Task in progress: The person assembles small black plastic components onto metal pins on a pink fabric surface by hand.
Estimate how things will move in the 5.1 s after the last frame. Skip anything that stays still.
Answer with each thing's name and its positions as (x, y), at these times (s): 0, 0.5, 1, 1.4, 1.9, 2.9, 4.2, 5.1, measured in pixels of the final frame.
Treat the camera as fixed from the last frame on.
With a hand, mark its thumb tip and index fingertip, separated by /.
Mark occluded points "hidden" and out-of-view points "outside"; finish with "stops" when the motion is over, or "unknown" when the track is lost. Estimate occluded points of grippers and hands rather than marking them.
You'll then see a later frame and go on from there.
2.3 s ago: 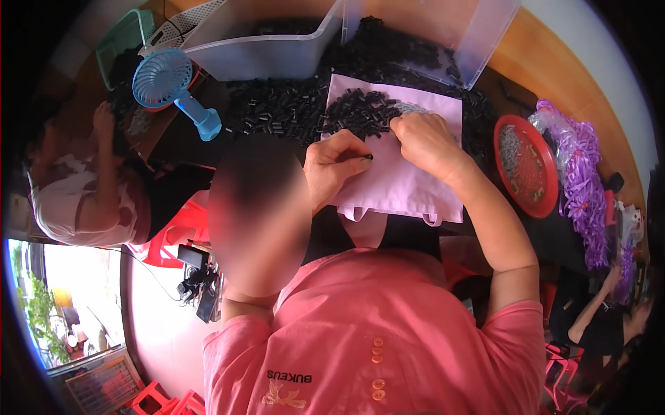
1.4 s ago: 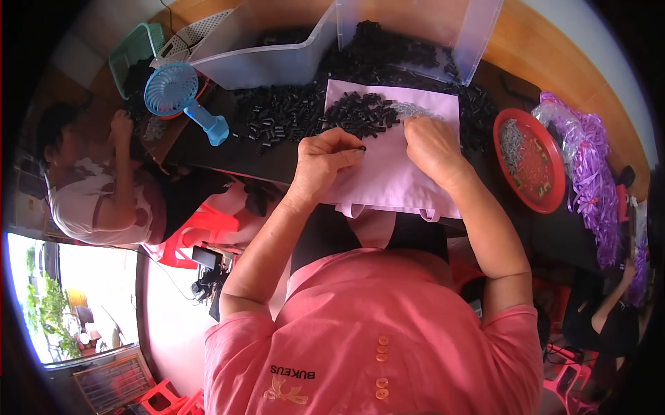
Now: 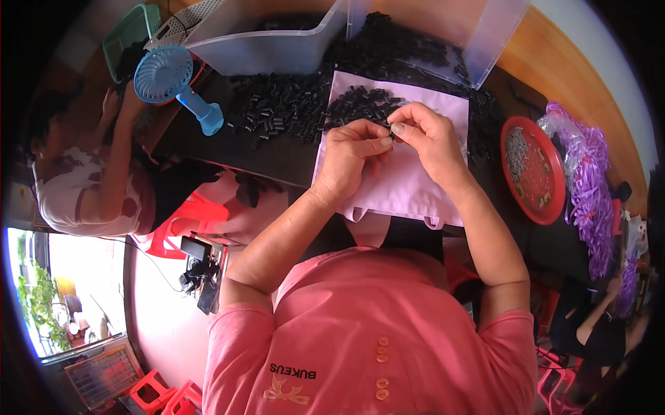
left hand: (387, 139)/(387, 137) (387, 139)/(387, 138) (390, 142)/(387, 139) (389, 142)/(386, 139) (391, 145)/(387, 141) (383, 137)/(385, 136) (359, 71)/(356, 60) (394, 145)/(396, 135)
right hand: (397, 126)/(392, 122) (396, 127)/(393, 126) (397, 131)/(400, 131) (400, 128)/(402, 128) (400, 132)/(402, 133) (390, 143)/(394, 133) (430, 97)/(434, 94) (420, 125)/(419, 121)

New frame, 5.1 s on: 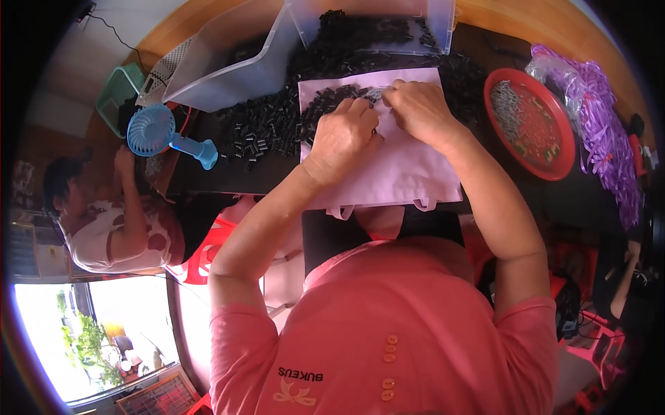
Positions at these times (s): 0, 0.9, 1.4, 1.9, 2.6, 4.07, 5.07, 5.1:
small black plastic piece: (374, 132) (372, 148) (371, 140) (366, 137) (363, 134) stops
black plastic sleeve: hidden hidden hidden hidden hidden (369, 114) (357, 135) (356, 135)
small metal spring: hidden hidden hidden (376, 118) (362, 133) hidden hidden hidden
left hand: (373, 136)/(370, 127) (367, 151)/(372, 144) (371, 151)/(367, 145) (366, 145)/(364, 137) (362, 143)/(362, 134) (357, 139)/(358, 133) stops
right hand: (397, 109)/(395, 105) (400, 103)/(396, 104) (400, 109)/(393, 109) (389, 113)/(384, 111) (370, 131)/(362, 125) (377, 110)/(374, 107) (369, 132)/(358, 128) (369, 132)/(358, 128)

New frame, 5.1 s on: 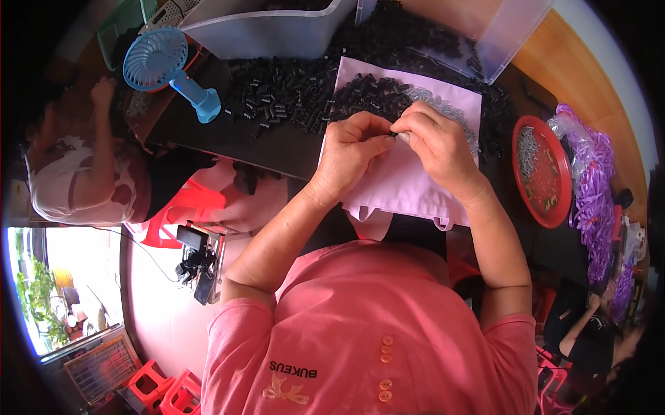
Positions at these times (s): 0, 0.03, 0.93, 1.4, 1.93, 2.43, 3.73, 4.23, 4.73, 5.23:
black plastic sleeve: (396, 134) (396, 134) (398, 137) (398, 137) (399, 135) (399, 138) (391, 129) (392, 128) (391, 128) (397, 219)
left hand: (390, 142)/(390, 132) (390, 142)/(390, 133) (394, 146)/(393, 135) (394, 145)/(396, 137) (395, 146)/(394, 137) (395, 150)/(395, 142) (386, 137)/(388, 133) (385, 136)/(386, 131) (386, 131)/(385, 130) (379, 123)/(386, 130)
right hand: (409, 135)/(402, 128) (408, 135)/(402, 128) (411, 136)/(403, 126) (405, 132)/(400, 124) (408, 132)/(402, 122) (409, 135)/(401, 126) (401, 131)/(400, 126) (402, 134)/(397, 124) (392, 142)/(392, 123) (394, 137)/(403, 129)

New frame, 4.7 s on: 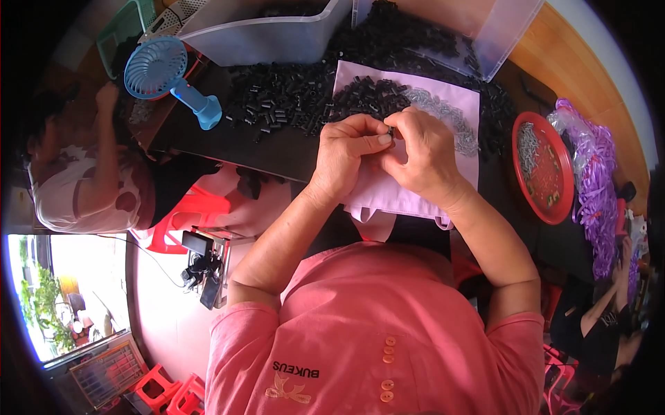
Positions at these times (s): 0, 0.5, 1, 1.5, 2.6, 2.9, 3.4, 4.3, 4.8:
black plastic sleeve: (392, 131) (400, 221) (400, 311) hidden hidden hidden hidden hidden hidden
right hand: (393, 145)/(392, 127) (395, 140)/(403, 132) (397, 133)/(400, 125) (399, 138)/(402, 129) (393, 145)/(380, 115) (429, 115)/(420, 102) (414, 123)/(410, 115) (402, 126)/(395, 120) (399, 122)/(394, 121)

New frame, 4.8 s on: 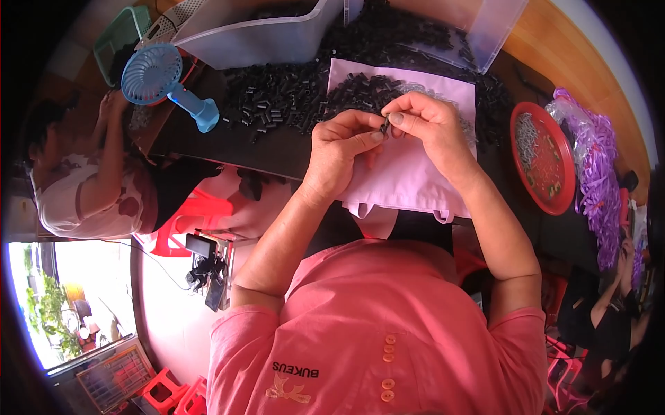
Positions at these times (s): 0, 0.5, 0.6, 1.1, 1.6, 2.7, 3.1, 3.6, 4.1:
small black plastic piece: (382, 130) (383, 130) (384, 130) (384, 132) (383, 127) (388, 126) (339, 52) outside hidden
black plastic sleeve: (387, 121) (385, 124) (386, 125) (385, 129) (385, 125) (389, 124) (340, 50) outside hidden
left hand: (379, 133)/(381, 125) (382, 135)/(381, 127) (382, 135)/(381, 127) (382, 137)/(382, 130) (378, 133)/(378, 127) (375, 122)/(381, 128) (390, 122)/(392, 127) outside outside/(534, 404)
right hand: (392, 116)/(388, 116) (391, 119)/(388, 115) (391, 120)/(391, 116) (391, 127)/(390, 123) (390, 141)/(388, 122) (384, 133)/(397, 126) (390, 132)/(399, 126) (427, 79)/(435, 71) (410, 106)/(413, 99)

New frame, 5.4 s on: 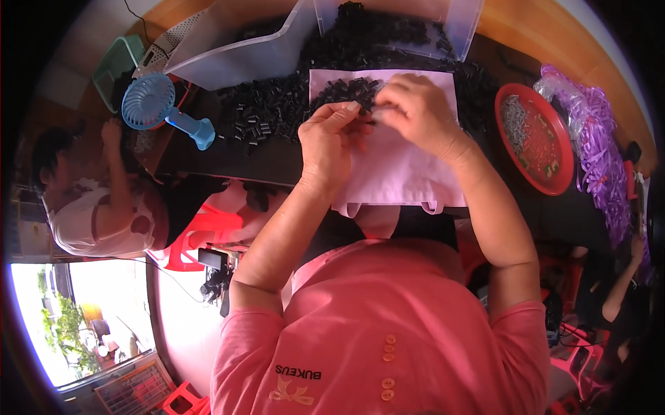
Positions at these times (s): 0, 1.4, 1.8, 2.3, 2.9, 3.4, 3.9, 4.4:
black plastic sleeve: hidden hidden hidden hidden hidden hidden (378, 102) (367, 121)
small metal spring: hidden hidden (404, 103) (377, 120) hidden hidden hidden hidden
left hand: (352, 106)/(357, 107) (364, 135)/(362, 128) stops
right hand: (386, 109)/(392, 102) (415, 110)/(412, 109) (412, 102)/(410, 100) (384, 113)/(381, 112) (385, 109)/(382, 104) (389, 105)/(382, 99) (385, 105)/(383, 99) (374, 119)/(371, 117)

